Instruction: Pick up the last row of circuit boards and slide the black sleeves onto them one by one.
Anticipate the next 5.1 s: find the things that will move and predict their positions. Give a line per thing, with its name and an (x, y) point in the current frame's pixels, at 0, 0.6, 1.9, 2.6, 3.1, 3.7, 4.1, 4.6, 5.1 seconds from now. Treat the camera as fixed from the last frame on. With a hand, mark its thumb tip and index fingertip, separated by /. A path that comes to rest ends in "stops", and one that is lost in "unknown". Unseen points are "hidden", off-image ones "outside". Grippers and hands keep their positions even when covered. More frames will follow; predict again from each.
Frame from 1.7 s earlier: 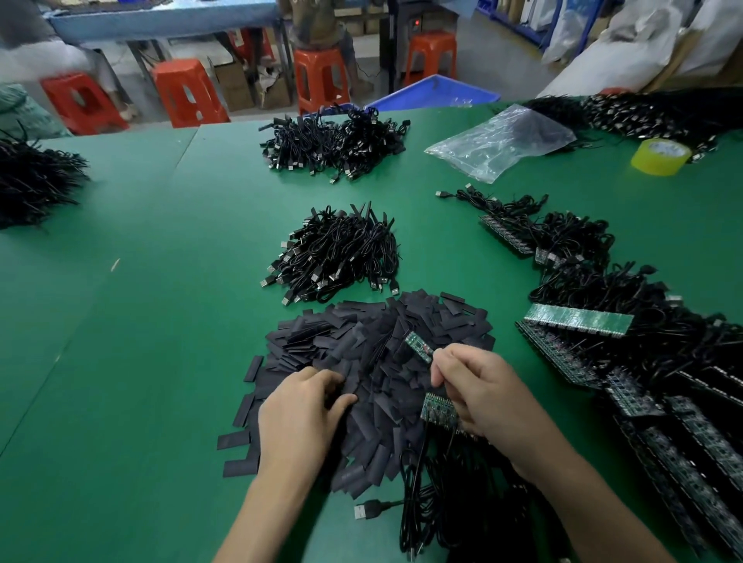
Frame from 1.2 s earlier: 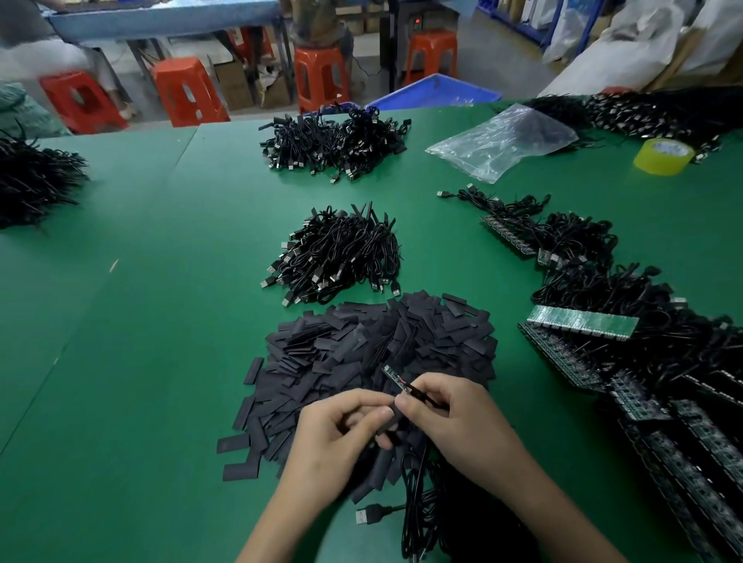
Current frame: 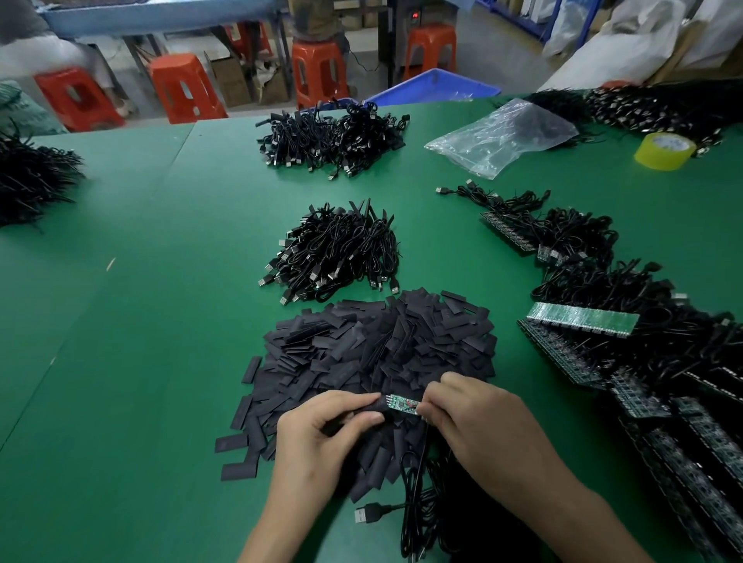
small circuit board with black USB cable: (403, 404) (402, 429) (406, 418) (407, 406) (409, 400) (427, 341) (368, 206) (377, 223) (377, 223)
flat black sleeve: (375, 405) (385, 429) (392, 420) (401, 405) (404, 397) (402, 284) (361, 180) (376, 198) (376, 198)
left hand: (378, 419)/(380, 396) (393, 433)/(395, 411) (399, 423)/(399, 405) (388, 419)/(378, 397) (390, 420)/(383, 382) (426, 375)/(433, 371) (375, 229)/(366, 220) (436, 407)/(435, 396) (425, 425)/(427, 417)
right hand: (413, 406)/(432, 418) (402, 418)/(417, 425) (416, 417)/(417, 419) (429, 411)/(426, 409) (422, 412)/(425, 414) (460, 346)/(454, 331) (450, 396)/(449, 382) (443, 410)/(449, 410) (429, 425)/(432, 427)

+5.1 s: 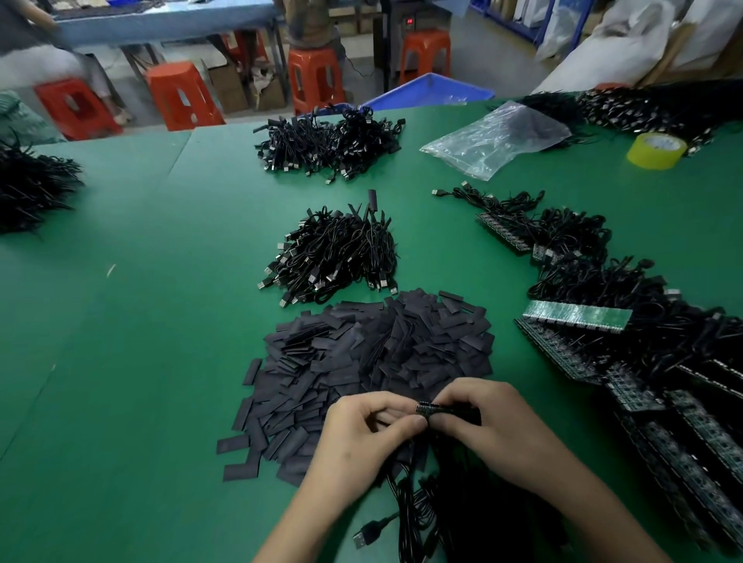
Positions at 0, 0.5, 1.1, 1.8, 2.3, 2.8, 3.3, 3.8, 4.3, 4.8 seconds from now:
row of green circuit boards with black cables: (443, 410) (436, 414) (444, 420) (421, 403) stops
small circuit board with black USB cable: hidden hidden (402, 402) (437, 328) (409, 355) (418, 356) (437, 343) (409, 362) (407, 391) (407, 402)
flat black sleeve: hidden hidden hidden hidden hidden (402, 370) (403, 365) (390, 400) (379, 393) (379, 404)
left hand: (423, 422)/(425, 413) (414, 418)/(419, 421) (404, 394)/(408, 393) (405, 392)/(393, 376) (400, 370)/(389, 364) (414, 378)/(415, 373) (388, 365)/(391, 362) (400, 402)/(400, 382) (378, 401)/(378, 381) (383, 415)/(382, 394)
right hand: (427, 422)/(430, 423) (419, 421)/(426, 427) (422, 399)/(425, 406) (440, 346)/(437, 375) (421, 365)/(419, 390) (428, 365)/(425, 389) (421, 366)/(427, 379) (402, 392)/(410, 405) (418, 392)/(436, 415) (416, 401)/(436, 423)

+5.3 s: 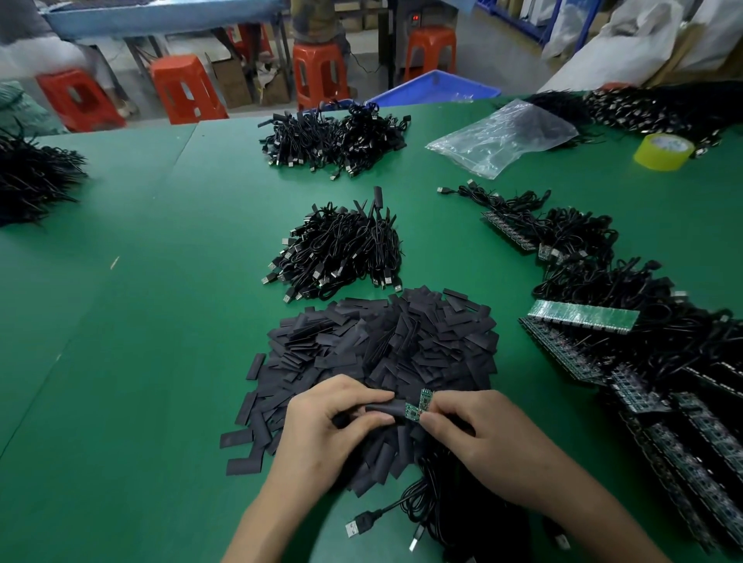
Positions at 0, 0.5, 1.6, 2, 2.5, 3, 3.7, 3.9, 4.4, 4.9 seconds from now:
row of green circuit boards with black cables: (426, 398) (426, 398) (426, 398) (426, 398) (426, 398) (426, 398) (426, 398) (426, 398) (461, 405) (454, 403)
small circuit board with black USB cable: (411, 412) (419, 430) (414, 420) (407, 416) (406, 410) (405, 397) (423, 385) (425, 361) (356, 223) hidden
flat black sleeve: (389, 407) (398, 430) (396, 421) (397, 417) (394, 411) (400, 394) (409, 370) (414, 326) (356, 207) hidden
left hand: (390, 416)/(392, 393) (407, 442)/(410, 416) (405, 426)/(407, 407) (411, 423)/(413, 406) (408, 415)/(406, 395) (394, 407)/(384, 380) (451, 435)/(453, 393) (439, 410)/(445, 395) (364, 238)/(343, 221) (431, 411)/(434, 409)
right hand: (416, 415)/(443, 438) (427, 424)/(454, 448) (425, 417)/(432, 417) (424, 415)/(423, 415) (424, 412)/(425, 406) (428, 402)/(427, 401) (424, 376)/(430, 374) (431, 365)/(435, 356) (452, 397)/(449, 376) (441, 409)/(449, 408)

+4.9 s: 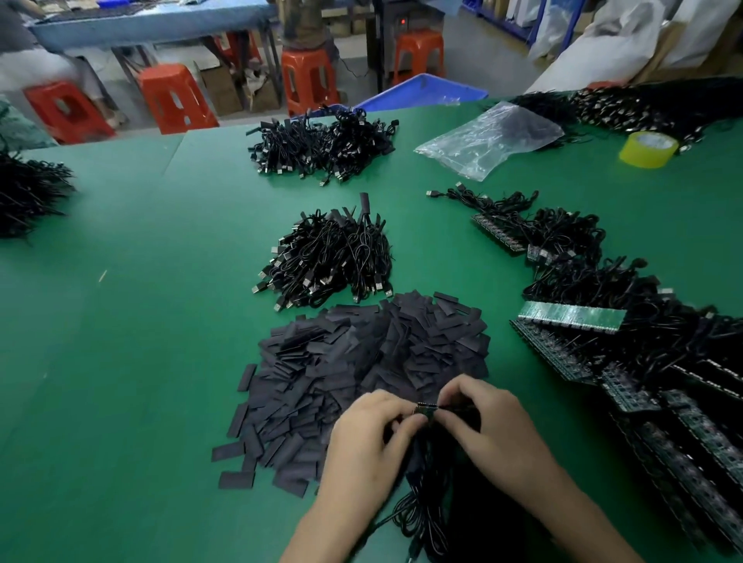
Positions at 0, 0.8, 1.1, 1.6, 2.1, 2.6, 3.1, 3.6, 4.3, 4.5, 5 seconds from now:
row of green circuit boards with black cables: (441, 411) (432, 434) (449, 434) (444, 432) (434, 429) stops
small circuit board with black USB cable: hidden hidden (408, 435) (427, 417) (454, 381) (465, 363) (431, 373) (400, 397) (397, 381) (415, 370) (421, 379)
flat black sleeve: hidden hidden hidden hidden hidden hidden hidden hidden (340, 369) (385, 401) (387, 414)
left hand: (422, 417)/(425, 415) (416, 444)/(416, 442) (414, 439)/(413, 433) (397, 407)/(407, 400) (418, 459)/(433, 458) (425, 464)/(425, 446) (344, 383)/(344, 363) (344, 382)/(341, 369) (344, 371)/(348, 371) (378, 403)/(384, 388) (395, 426)/(392, 399)
right hand: (433, 415)/(440, 414) (413, 434)/(416, 437) (437, 415)/(436, 410) (420, 426)/(411, 443) (448, 397)/(433, 405) (460, 382)/(441, 386) (436, 384)/(440, 415) (406, 405)/(417, 437) (395, 398)/(410, 419) (398, 396)/(405, 408) (409, 400)/(407, 426)

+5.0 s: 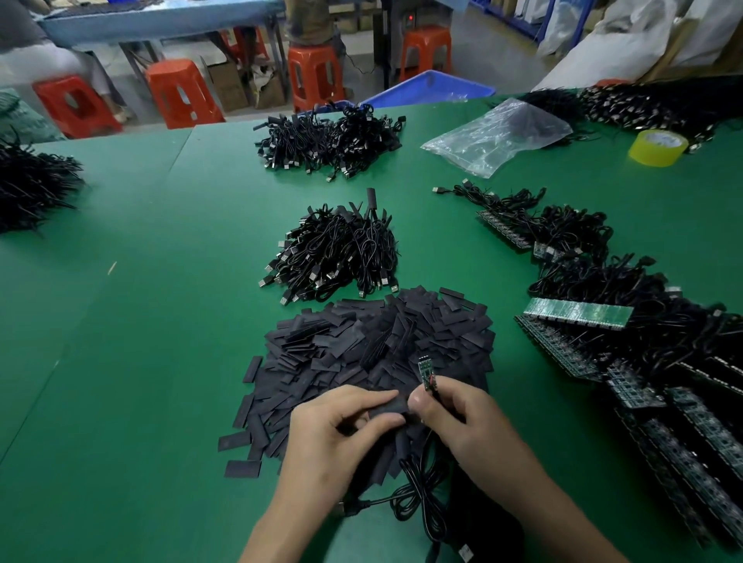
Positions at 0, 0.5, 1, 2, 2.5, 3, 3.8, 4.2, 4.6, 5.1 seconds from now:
small circuit board with black USB cable: (427, 371) (421, 388) (407, 420) (411, 427) (409, 418) (405, 418) (402, 409) (400, 395) stops
flat black sleeve: (392, 405) (380, 405) (381, 413) (392, 426) (389, 419) (388, 419) (392, 411) (394, 394) stops
left hand: (401, 417)/(398, 391) (382, 415)/(384, 393) (386, 422)/(388, 400) (407, 430)/(408, 410) (402, 423)/(404, 407) (400, 420)/(405, 407) (402, 413)/(403, 393) (394, 404)/(374, 377) (390, 409)/(376, 376) (393, 403)/(384, 379)
right hand: (415, 392)/(412, 418) (421, 409)/(443, 436) (411, 423)/(451, 449) (417, 420)/(420, 435) (421, 420)/(423, 418) (430, 412)/(424, 413) (419, 413)/(417, 406) (425, 408)/(423, 401) (425, 408)/(423, 405) (422, 399)/(422, 391)

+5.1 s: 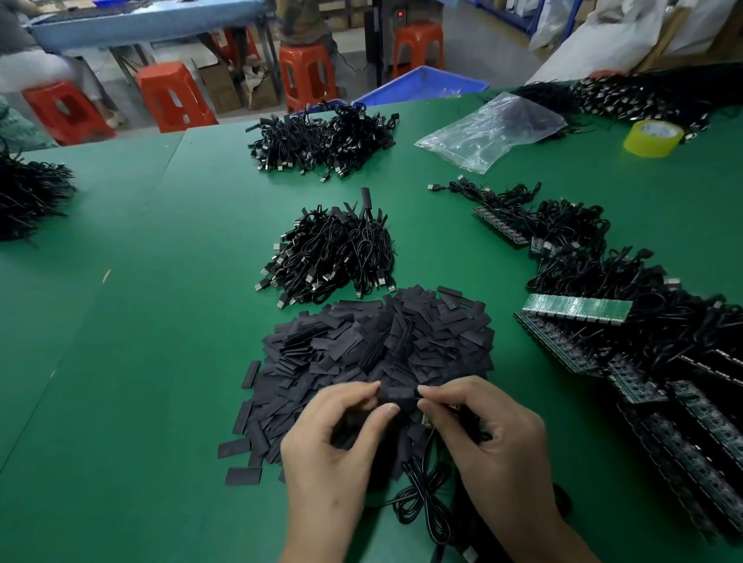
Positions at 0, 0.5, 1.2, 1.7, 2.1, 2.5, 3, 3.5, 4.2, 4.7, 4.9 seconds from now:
row of green circuit boards with black cables: (428, 421) (428, 421) (428, 421) (428, 421) (428, 421) (428, 421) (428, 421) (453, 412) (472, 421) (469, 435) (470, 435)
small circuit board with black USB cable: (403, 396) (411, 409) (412, 430) (410, 426) (412, 431) (406, 399) (389, 286) (355, 234) (367, 230) stops
flat black sleeve: (398, 396) (407, 411) (409, 434) (407, 429) (410, 434) (402, 400) (369, 227) (365, 204) (378, 206) stops
left hand: (392, 407)/(382, 383) (417, 426)/(411, 397) (426, 454)/(413, 432) (426, 460)/(405, 415) (402, 452)/(407, 428) (393, 423)/(395, 382) (379, 321)/(384, 307) (346, 250)/(329, 235) (446, 429)/(444, 425) (446, 439)/(442, 438) (446, 441)/(442, 441)
right hand: (422, 402)/(421, 394) (422, 405)/(423, 389) (417, 422)/(418, 406) (424, 413)/(423, 402) (421, 415)/(416, 406) (426, 402)/(423, 392) (480, 338)/(464, 335) (457, 396)/(456, 380) (455, 427)/(460, 417) (443, 438)/(453, 442) (443, 438)/(452, 442)

